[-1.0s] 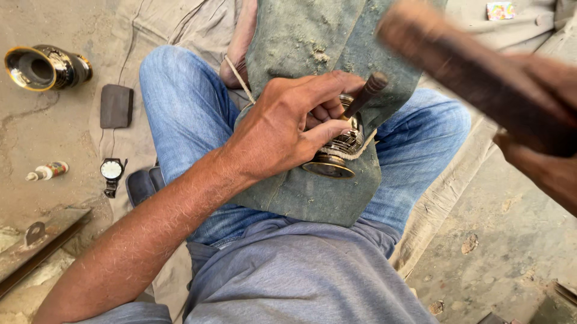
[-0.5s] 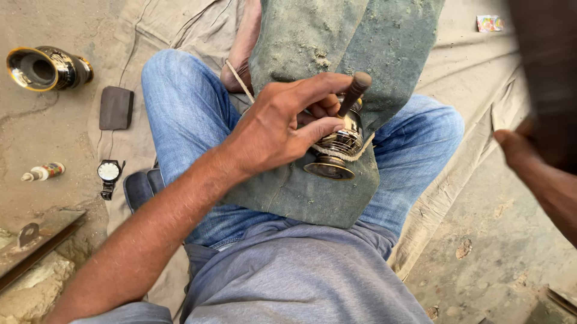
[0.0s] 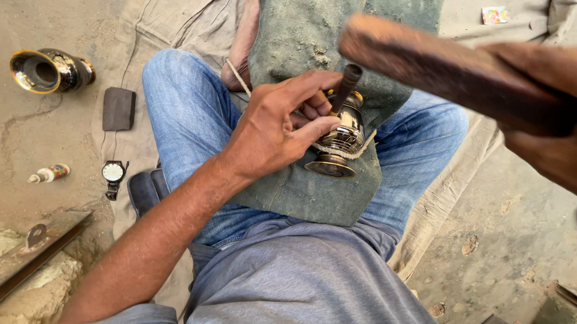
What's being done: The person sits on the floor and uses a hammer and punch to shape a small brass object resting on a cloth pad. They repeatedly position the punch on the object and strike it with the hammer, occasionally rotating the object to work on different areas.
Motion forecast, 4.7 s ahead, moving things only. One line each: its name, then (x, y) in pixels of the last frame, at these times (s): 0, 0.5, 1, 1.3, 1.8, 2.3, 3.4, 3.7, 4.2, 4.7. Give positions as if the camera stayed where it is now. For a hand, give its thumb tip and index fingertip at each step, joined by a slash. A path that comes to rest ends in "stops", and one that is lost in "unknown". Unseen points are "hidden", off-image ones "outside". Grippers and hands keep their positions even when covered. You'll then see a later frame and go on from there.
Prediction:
dark wooden mallet stick: (464, 76) (476, 55) (527, 37) (448, 61) (420, 38) (510, 90) (383, 167) (386, 160) (392, 168) (422, 218)
metal punch: (344, 89) (330, 106) (338, 90) (330, 89) (316, 96) (283, 101) (116, 172) (114, 184) (127, 182) (144, 179)
left hand: (337, 125)/(341, 76) (332, 133)/(331, 91) (329, 122)/(337, 76) (325, 122)/(325, 78) (323, 126)/(312, 87) (304, 128)/(291, 99) (133, 173)/(123, 145) (137, 169)/(126, 143) (136, 166)/(126, 148) (157, 141)/(151, 119)
right hand: (489, 108)/(505, 85) (489, 108)/(493, 82) (491, 115)/(498, 67) (470, 80)/(467, 28) (471, 69)/(463, 15) (472, 163)/(493, 121) (376, 202)/(398, 162) (379, 199)/(401, 158) (383, 208)/(412, 170) (409, 223)/(411, 196)

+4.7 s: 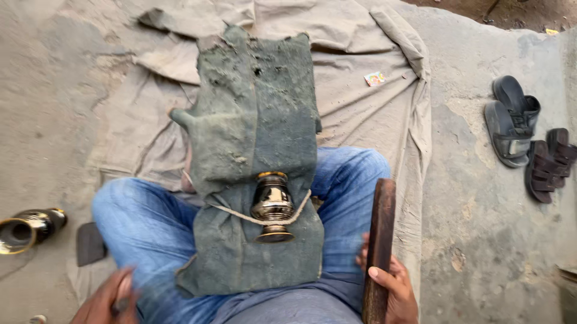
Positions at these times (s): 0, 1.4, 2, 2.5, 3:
metal punch: (121, 303) outside (209, 309) hidden hidden
left hand: (128, 263)/(121, 245) (6, 257)/(4, 255) (212, 191)/(207, 182) (180, 173)/(168, 160) (177, 158)/(173, 142)
right hand: (368, 261)/(365, 235) (364, 210)/(374, 199) (334, 230)/(341, 223) (322, 204)/(331, 200) (326, 217)/(336, 216)

